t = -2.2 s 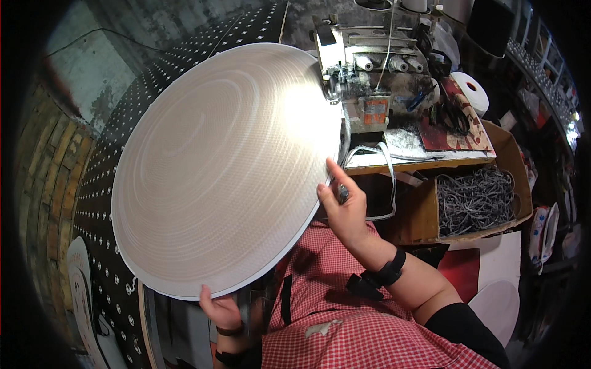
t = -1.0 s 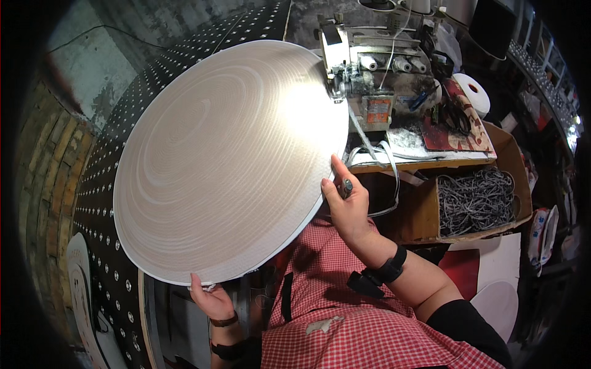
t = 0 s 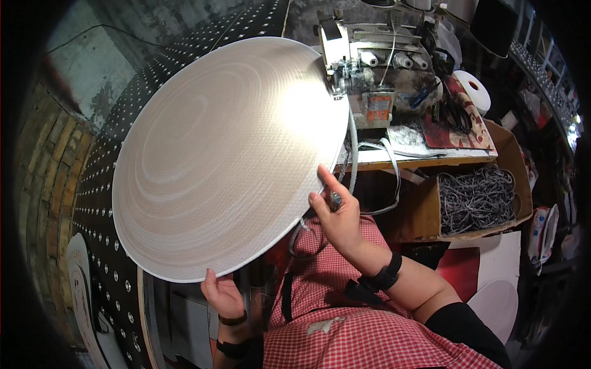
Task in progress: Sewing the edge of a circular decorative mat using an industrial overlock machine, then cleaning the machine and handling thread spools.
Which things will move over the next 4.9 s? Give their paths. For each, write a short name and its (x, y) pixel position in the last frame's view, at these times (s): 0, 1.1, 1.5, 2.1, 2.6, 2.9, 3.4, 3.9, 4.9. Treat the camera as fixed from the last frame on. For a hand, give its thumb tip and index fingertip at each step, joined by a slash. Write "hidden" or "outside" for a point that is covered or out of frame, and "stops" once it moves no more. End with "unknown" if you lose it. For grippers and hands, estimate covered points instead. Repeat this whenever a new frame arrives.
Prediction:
round beige mat with ring pattern: (227, 155) (227, 152) (229, 146) (229, 135) (211, 135) (208, 138) (204, 114) (241, 115) (245, 110)
black and green lighter: (334, 200) (342, 181) (343, 167) (334, 134) (309, 144) (311, 123) (315, 131) (319, 117) (312, 111)
left hand: (209, 270)/(206, 254) (224, 267)/(212, 246) (250, 252)/(238, 234) (241, 228)/(225, 212) (197, 237)/(189, 222) (223, 259)/(239, 256) (296, 90)/(304, 89) (294, 91)/(297, 77) (295, 89)/(293, 75)
right hand: (311, 199)/(320, 171) (318, 180)/(328, 153) (323, 163)/(328, 140) (314, 132)/(317, 116) (284, 143)/(293, 124) (284, 127)/(292, 107) (300, 136)/(301, 120) (321, 100)/(314, 118) (317, 95)/(304, 117)

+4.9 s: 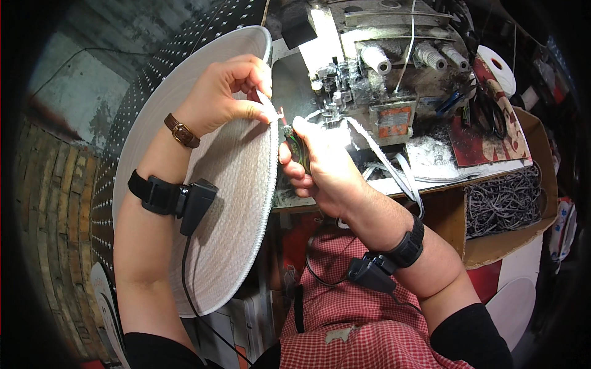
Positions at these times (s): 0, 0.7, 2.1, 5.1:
round beige mat with ring pattern: (205, 166) (141, 265) hidden hidden
round cartoon animal mat: (107, 318) (107, 318) hidden (153, 330)
black and green lighter: (295, 148) (170, 255) hidden hidden
left hand: (268, 117)/(261, 99) (151, 242)/(132, 198) (117, 360)/(106, 351) (148, 250)/(161, 242)
right hand: (300, 122)/(285, 159) (179, 266)/(181, 252) unknown

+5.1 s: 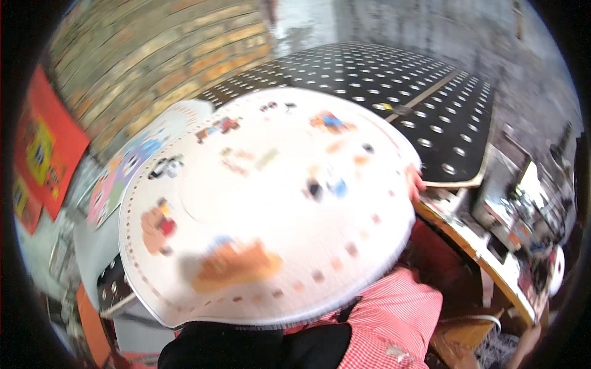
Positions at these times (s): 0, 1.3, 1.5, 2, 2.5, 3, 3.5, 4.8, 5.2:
round cartoon animal mat: (268, 198) (427, 186) (430, 184) (430, 183) (435, 183) stops
black and green lighter: hidden (499, 237) (499, 235) (474, 262) (467, 267) (481, 260) (464, 266) (475, 267) (473, 262)
left hand: (373, 157)/(385, 165) (279, 214)/(272, 200) (289, 211)/(282, 196) (295, 215)/(294, 206) (336, 239)/(335, 224) (321, 233)/(324, 222) (333, 244)/(336, 232) (328, 242)/(333, 234) (338, 245)/(342, 235)

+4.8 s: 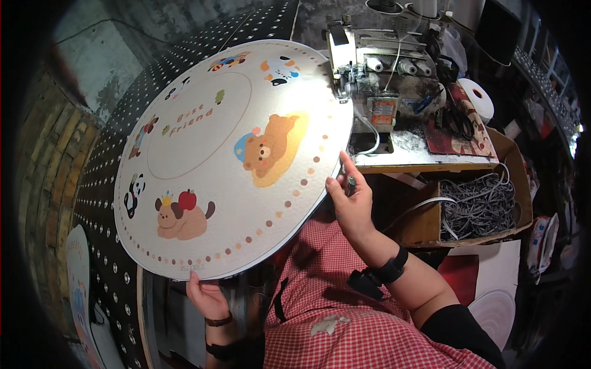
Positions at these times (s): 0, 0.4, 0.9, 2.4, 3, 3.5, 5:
black and green lighter: (350, 185) (342, 184) (346, 185) (343, 185) (335, 193) (344, 183) (339, 190)
left hand: (192, 273)/(193, 262) (199, 271)/(199, 258) (195, 273)/(196, 257) (196, 275)/(197, 260) (201, 264)/(202, 250) (201, 268)/(196, 253) (187, 271)/(186, 256)
right hand: (328, 184)/(340, 158) (325, 179)/(330, 158) (325, 181)/(331, 159) (319, 187)/(330, 160) (316, 188)/(327, 161) (323, 181)/(334, 156) (319, 187)/(327, 163)

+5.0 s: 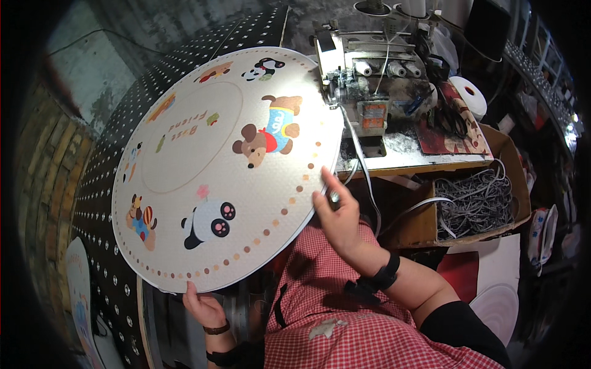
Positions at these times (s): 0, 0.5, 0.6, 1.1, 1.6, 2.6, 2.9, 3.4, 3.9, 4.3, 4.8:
round cartoon animal mat: (223, 164) (221, 164) (221, 164) (222, 164) (220, 165) (221, 161) (223, 158) (225, 153) (220, 149) (216, 150) (220, 144)
black and green lighter: (333, 199) (333, 195) (341, 187) (324, 210) (333, 196) (331, 191) (330, 188) (341, 155) (341, 158) (340, 152) (331, 144)
left hand: (187, 285)/(185, 270) (189, 285)/(187, 270) (188, 285)/(187, 271) (203, 282)/(201, 267) (208, 281)/(204, 265) (225, 271)/(215, 254) (239, 262)/(224, 244) (247, 250)/(236, 231) (239, 258)/(219, 237) (239, 254)/(225, 236) (217, 239)/(210, 225)
right hand: (313, 197)/(320, 172) (314, 191)/(322, 168) (319, 183)/(324, 162) (310, 201)/(318, 175) (312, 196)/(319, 171) (311, 191)/(320, 166) (312, 185)/(320, 161) (324, 152)/(330, 131) (324, 153)/(333, 131) (323, 149)/(333, 128) (312, 143)/(317, 126)

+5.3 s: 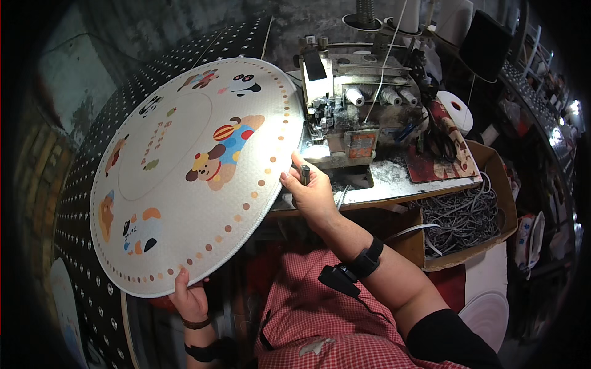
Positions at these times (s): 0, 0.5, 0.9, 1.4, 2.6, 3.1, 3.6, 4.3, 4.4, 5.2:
round cartoon animal mat: (194, 172) (182, 180) (181, 183) (184, 169) (218, 155) (211, 157) (167, 182) (162, 243) (188, 236) (201, 249)
black and green lighter: (305, 175) (291, 191) (289, 173) (291, 180) (289, 158) (284, 158) (227, 193) (294, 233) (335, 230) (323, 305)
left hand: (181, 271)/(171, 254) (159, 290)/(150, 273) (218, 349)/(236, 314) (261, 127)/(270, 125) (258, 135)/(260, 116) (256, 141)/(256, 120) (186, 183)/(183, 143) (243, 321)/(229, 280) (263, 357)/(265, 317) (256, 326)/(248, 296)
right hand: (282, 175)/(291, 154) (268, 186)/(276, 167) (265, 175)/(276, 145) (280, 183)/(276, 163) (292, 139)/(279, 165) (288, 140)/(269, 160) (233, 199)/(235, 188) (270, 241)/(260, 224) (310, 236)/(300, 222) (305, 292)/(301, 288)

